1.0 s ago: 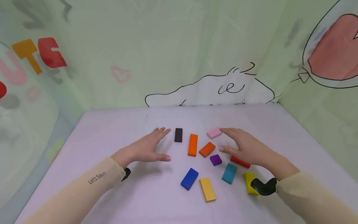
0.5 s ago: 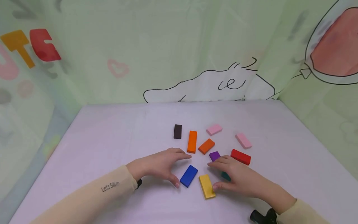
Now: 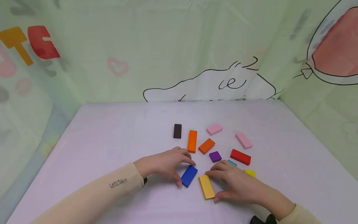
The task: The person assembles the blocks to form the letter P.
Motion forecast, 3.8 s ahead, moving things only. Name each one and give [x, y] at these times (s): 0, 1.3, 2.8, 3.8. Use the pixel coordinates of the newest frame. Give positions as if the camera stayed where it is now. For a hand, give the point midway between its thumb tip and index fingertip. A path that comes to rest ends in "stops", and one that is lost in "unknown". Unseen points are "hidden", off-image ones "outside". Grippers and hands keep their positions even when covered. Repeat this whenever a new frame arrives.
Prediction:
blue block: [189, 176] [190, 168] [191, 168] [169, 164]
pale yellow block: [206, 187] [194, 191] [191, 190] [167, 184]
left hand: [198, 175] [196, 168] [196, 176] [174, 171]
right hand: [215, 187] [205, 193] [202, 178] [180, 172]

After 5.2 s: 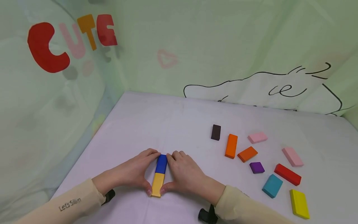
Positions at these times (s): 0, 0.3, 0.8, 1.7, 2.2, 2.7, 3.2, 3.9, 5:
long orange block: [231, 146] [231, 146] [231, 146] [231, 146] [231, 146] [226, 151] [211, 156] [180, 144] [166, 142]
right hand: [172, 173] [172, 173] [173, 172] [240, 144] [242, 148] [236, 153] [222, 158] [191, 145] [177, 140]

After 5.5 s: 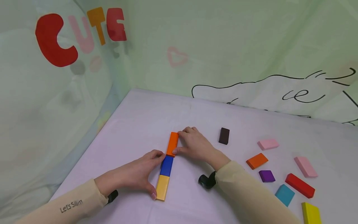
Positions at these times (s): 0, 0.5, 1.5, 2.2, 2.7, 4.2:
right hand: [183, 143] [183, 145] [183, 146] [182, 146] [182, 147] [228, 134]

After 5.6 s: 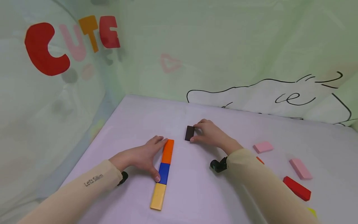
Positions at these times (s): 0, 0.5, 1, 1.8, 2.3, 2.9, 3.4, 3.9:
dark brown block: [190, 133] [177, 132] [173, 131] stops
right hand: [201, 134] [189, 132] [183, 131] [182, 132] stops

